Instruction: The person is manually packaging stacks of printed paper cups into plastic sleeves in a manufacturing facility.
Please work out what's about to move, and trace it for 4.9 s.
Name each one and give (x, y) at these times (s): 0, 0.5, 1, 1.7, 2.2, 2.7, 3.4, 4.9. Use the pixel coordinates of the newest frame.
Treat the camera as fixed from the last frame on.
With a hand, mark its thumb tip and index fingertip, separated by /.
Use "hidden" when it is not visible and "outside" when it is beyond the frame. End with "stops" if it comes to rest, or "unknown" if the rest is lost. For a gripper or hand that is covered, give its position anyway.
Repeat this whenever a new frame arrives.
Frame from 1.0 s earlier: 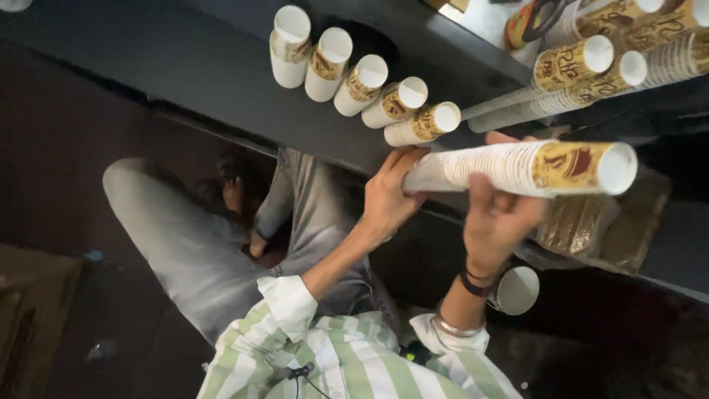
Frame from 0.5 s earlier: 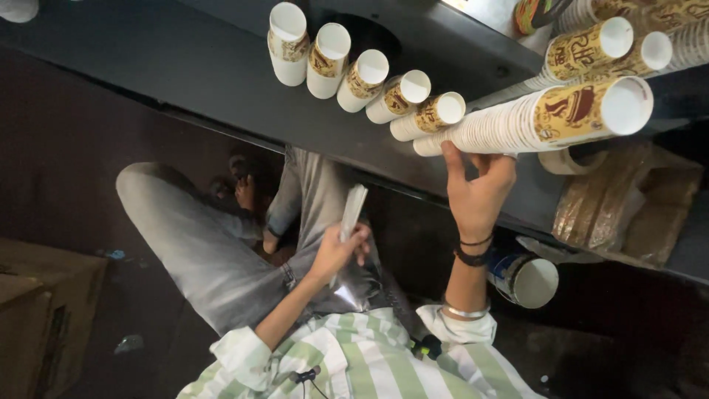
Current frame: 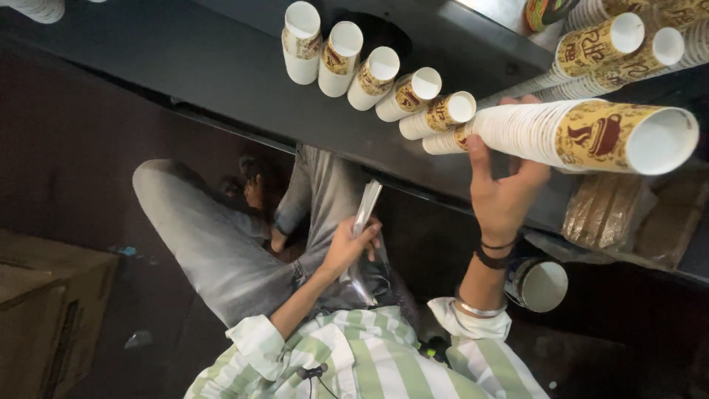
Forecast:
stack of printed paper cups: (576, 135) (582, 175) (536, 150) (627, 171) (558, 142) stops
short stack of printed paper cups: hidden hidden hidden (502, 155) (502, 155) (521, 162) (502, 185) (512, 150)
clear plastic sleeve: (360, 238) (360, 237) (361, 235) (356, 238) (347, 242) (345, 240) (345, 240) (338, 217)
left hand: (377, 225)/(379, 227) (378, 225)/(380, 227) (377, 226)/(380, 227) (362, 213)/(378, 216) (356, 215)/(372, 216) (363, 219)/(372, 220) (361, 218)/(371, 220) (331, 240)/(324, 219)
right hand: (473, 139)/(525, 104) (502, 168)/(566, 143) (483, 167)/(532, 146) (567, 174)/(649, 175) (544, 164)/(607, 164) (506, 170)/(527, 153) (472, 188)/(499, 180) (412, 188)/(407, 187)

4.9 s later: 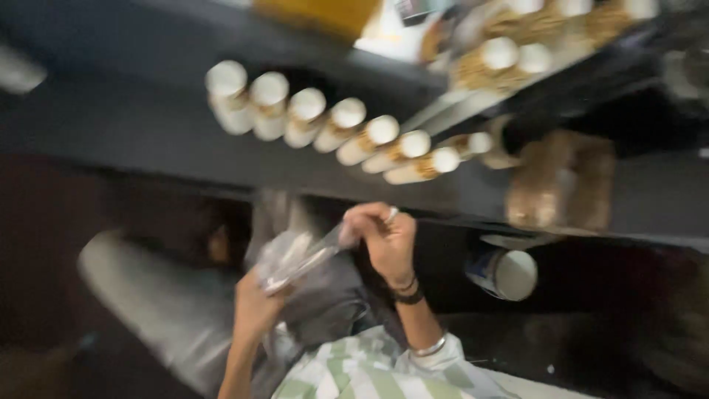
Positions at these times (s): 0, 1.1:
clear plastic sleeve: (297, 257) (304, 332)
left hand: (296, 282)/(287, 263) (331, 327)/(327, 328)
right hand: (355, 218)/(351, 217) (343, 319)/(334, 315)

